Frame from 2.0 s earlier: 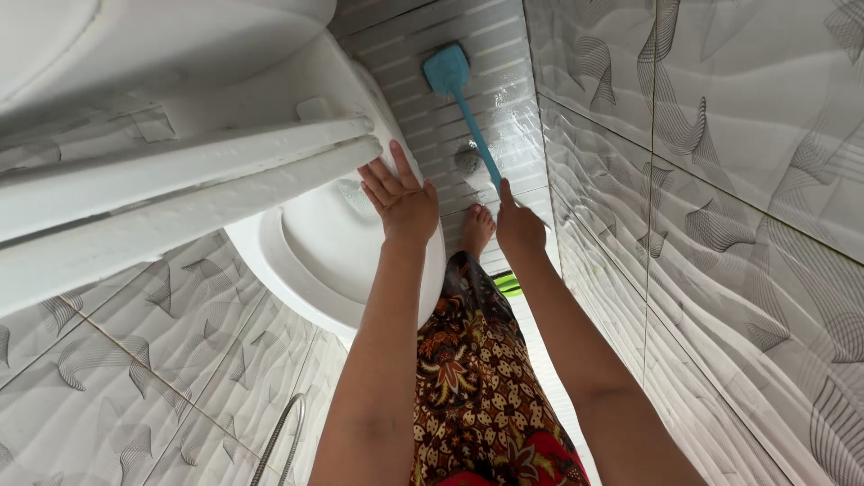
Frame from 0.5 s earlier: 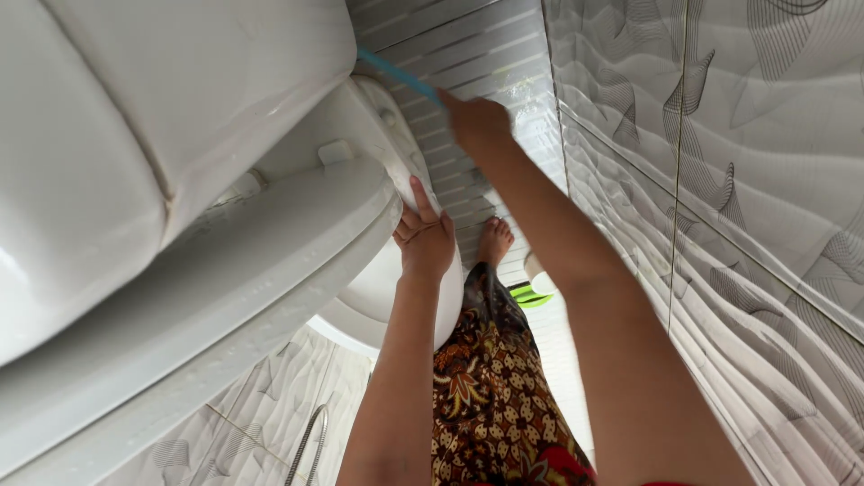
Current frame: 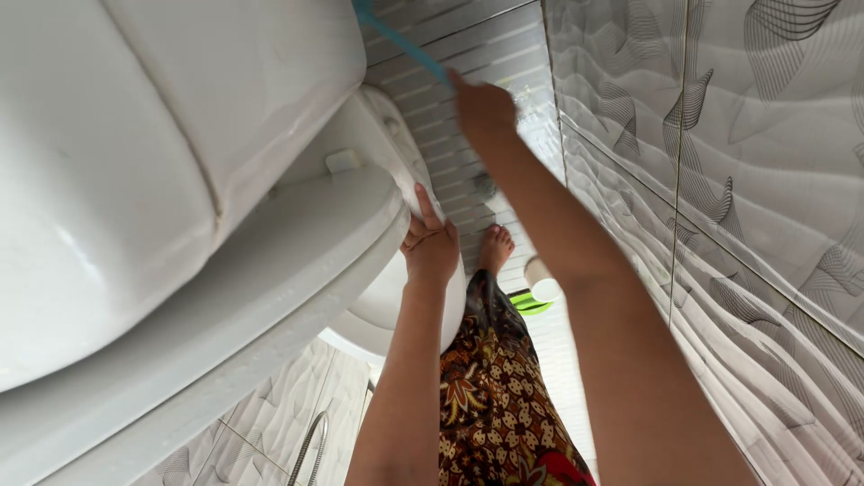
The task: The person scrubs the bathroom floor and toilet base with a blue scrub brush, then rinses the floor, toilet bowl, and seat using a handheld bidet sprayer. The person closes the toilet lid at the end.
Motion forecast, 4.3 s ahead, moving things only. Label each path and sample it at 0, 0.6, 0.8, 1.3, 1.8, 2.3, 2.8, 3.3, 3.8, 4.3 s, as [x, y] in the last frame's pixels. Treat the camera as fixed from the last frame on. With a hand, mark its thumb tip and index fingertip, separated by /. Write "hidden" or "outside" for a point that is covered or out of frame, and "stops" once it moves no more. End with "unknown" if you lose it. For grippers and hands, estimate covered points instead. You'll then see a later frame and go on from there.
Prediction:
blue long-handled scrub brush: [402, 43] [478, 45] [459, 53] [491, 144] [539, 185] [504, 216] [539, 212] [546, 132] [536, 38] [477, 52]
right hand: [468, 100]/[453, 63] [516, 109]/[518, 78] [472, 135]/[486, 97] [515, 234]/[526, 202] [553, 273]/[567, 247] [526, 295]/[535, 267] [552, 298]/[567, 276] [555, 217]/[573, 197] [558, 105]/[577, 73] [502, 148]/[514, 98]

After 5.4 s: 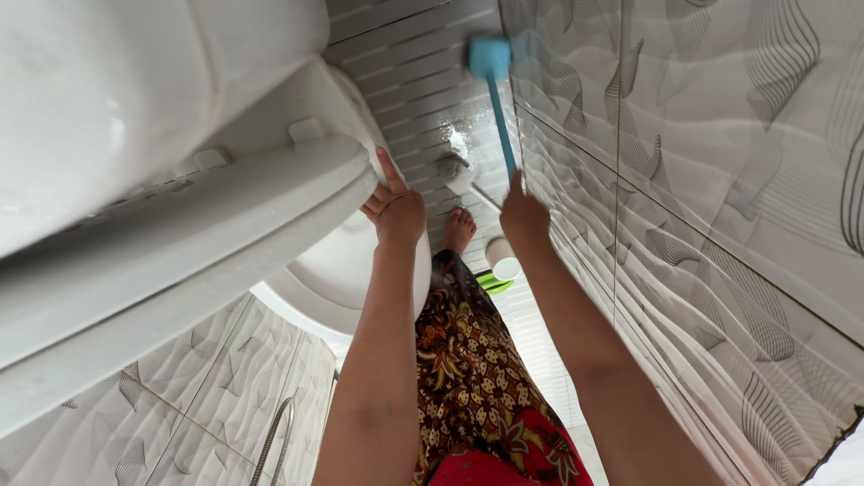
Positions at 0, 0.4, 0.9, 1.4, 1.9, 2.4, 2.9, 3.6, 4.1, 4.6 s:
blue long-handled scrub brush: [499, 115] [506, 179] [498, 229] [484, 169] [459, 183] [496, 215] [513, 217] [489, 199] [481, 200] [516, 228]
left hand: [415, 190]/[375, 157] [424, 212]/[386, 178] [451, 312]/[420, 293] [437, 281]/[413, 261] [428, 280]/[401, 266] [405, 253]/[384, 224] [406, 232]/[388, 210] [415, 322]/[393, 302] [412, 332]/[390, 313] [427, 337]/[403, 320]
right hand: [505, 201]/[520, 167] [509, 258]/[523, 227] [499, 295]/[512, 276] [489, 243]/[501, 220] [469, 249]/[479, 221] [492, 280]/[508, 256] [508, 282]/[524, 262] [486, 260]/[501, 235] [481, 260]/[497, 236] [511, 288]/[526, 265]

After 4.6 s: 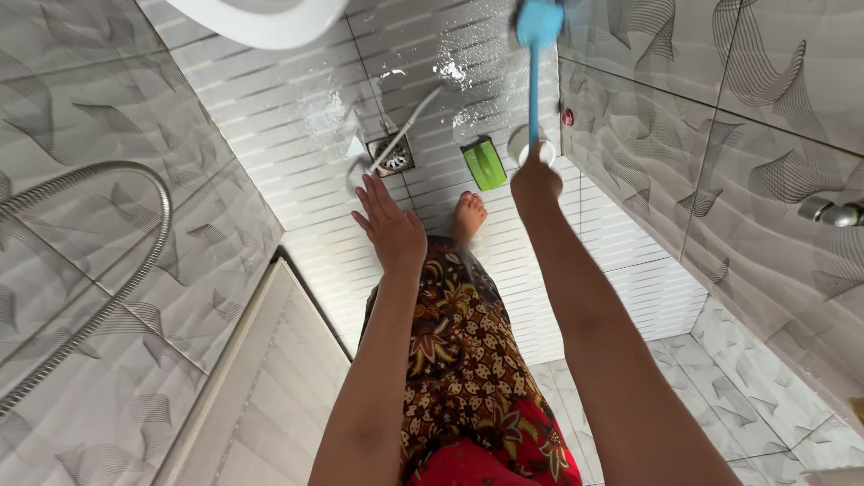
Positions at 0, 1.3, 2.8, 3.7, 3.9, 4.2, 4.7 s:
blue long-handled scrub brush: [535, 84] [505, 133] [515, 213] [524, 189] [508, 197] [503, 88] [487, 62]
left hand: [407, 212]/[373, 179] [431, 245]/[398, 217] [427, 278]/[404, 249] [419, 263]/[392, 234] [430, 253]/[402, 224] [427, 240]/[392, 216] [422, 186]/[400, 159]
right hand: [523, 173]/[544, 140] [512, 212]/[530, 178] [504, 265]/[515, 251] [523, 248]/[537, 230] [515, 265]/[527, 246] [511, 161]/[528, 135] [504, 140]/[519, 105]

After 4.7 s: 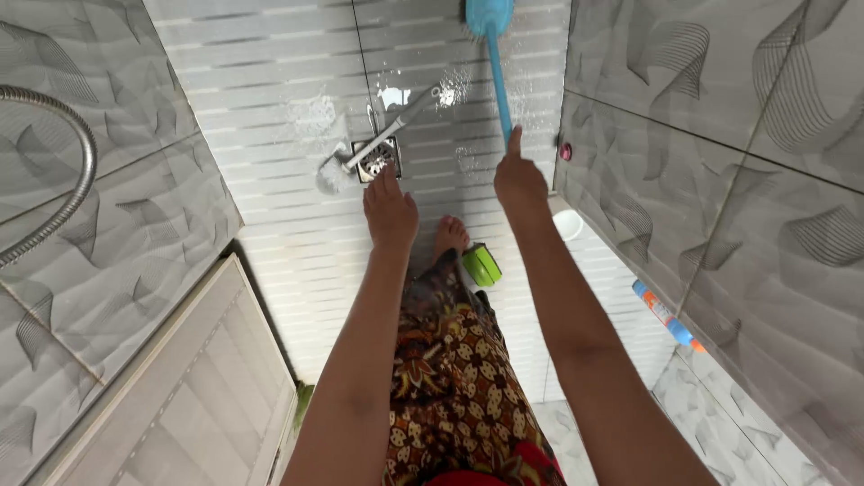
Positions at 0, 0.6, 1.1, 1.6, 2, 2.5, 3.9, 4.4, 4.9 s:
blue long-handled scrub brush: [497, 76] [498, 46] [500, 91] [507, 106] [511, 110] [518, 112] [427, 57] [431, 72] [416, 30]
left hand: [408, 196]/[388, 162] [430, 107]/[420, 85] [436, 86]/[425, 62] [444, 85]/[439, 61] [446, 84]/[440, 54] [439, 80]/[430, 55] [386, 73]/[378, 47] [387, 101]/[382, 85] [365, 94]/[353, 65]
right hand: [503, 161]/[523, 126] [488, 104]/[515, 78] [499, 123]/[513, 80] [504, 134]/[516, 98] [506, 132]/[520, 94] [513, 138]/[527, 103] [435, 80]/[428, 38] [444, 96]/[432, 53] [436, 62]/[422, 10]

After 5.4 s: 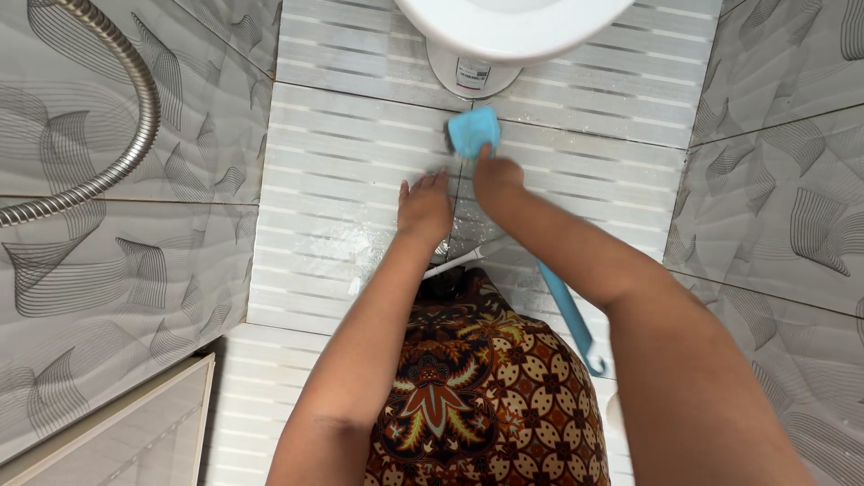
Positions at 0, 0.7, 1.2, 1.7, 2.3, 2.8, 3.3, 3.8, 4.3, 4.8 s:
blue long-handled scrub brush: [485, 159] [479, 212] [492, 225] [506, 193] [511, 139] [528, 162] [497, 168] [524, 158] [549, 185] [577, 198]
white toilet brush: [444, 266] [444, 266] [444, 266] [444, 266] [444, 266] [434, 299] [419, 266] stops
left hand: [445, 199]/[443, 169] [443, 202]/[444, 170] [436, 203]/[441, 170] [442, 214]/[444, 203] [433, 213]/[435, 203] [440, 277]/[437, 271] [434, 215]/[425, 197] [430, 211]/[426, 191] [448, 215]/[445, 197] [468, 227]/[479, 204]
right hand: [487, 185]/[492, 144] [492, 229]/[484, 190] [504, 247]/[491, 208] [515, 209]/[512, 171] [514, 165]/[511, 124] [533, 204]/[534, 154] [499, 195]/[497, 156] [527, 182]/[532, 149] [548, 215]/[554, 178] [571, 229]/[583, 193]

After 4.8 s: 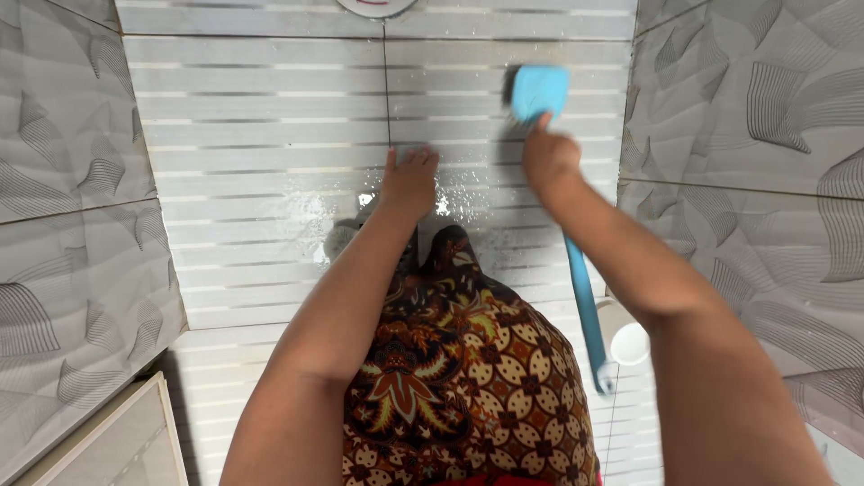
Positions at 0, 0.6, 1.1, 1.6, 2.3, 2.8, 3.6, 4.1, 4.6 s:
blue long-handled scrub brush: [541, 124] [477, 143] [536, 87] [611, 133] [430, 103] [351, 33] [389, 116] [430, 187] [408, 154]
left hand: [420, 182]/[429, 152] [420, 190]/[423, 156] [418, 189]/[419, 155] [428, 170]/[431, 136] [330, 184]/[317, 149] [303, 214]/[283, 177] [316, 208]/[295, 168] [292, 211]/[273, 175] [281, 210]/[263, 174]
right hand: [538, 162]/[548, 118] [476, 165]/[481, 122] [530, 120]/[549, 75] [607, 148]/[620, 123] [439, 129]/[427, 70] [423, 82]/[406, 41] [442, 164]/[432, 118] [493, 232]/[474, 188] [480, 182]/[463, 155]

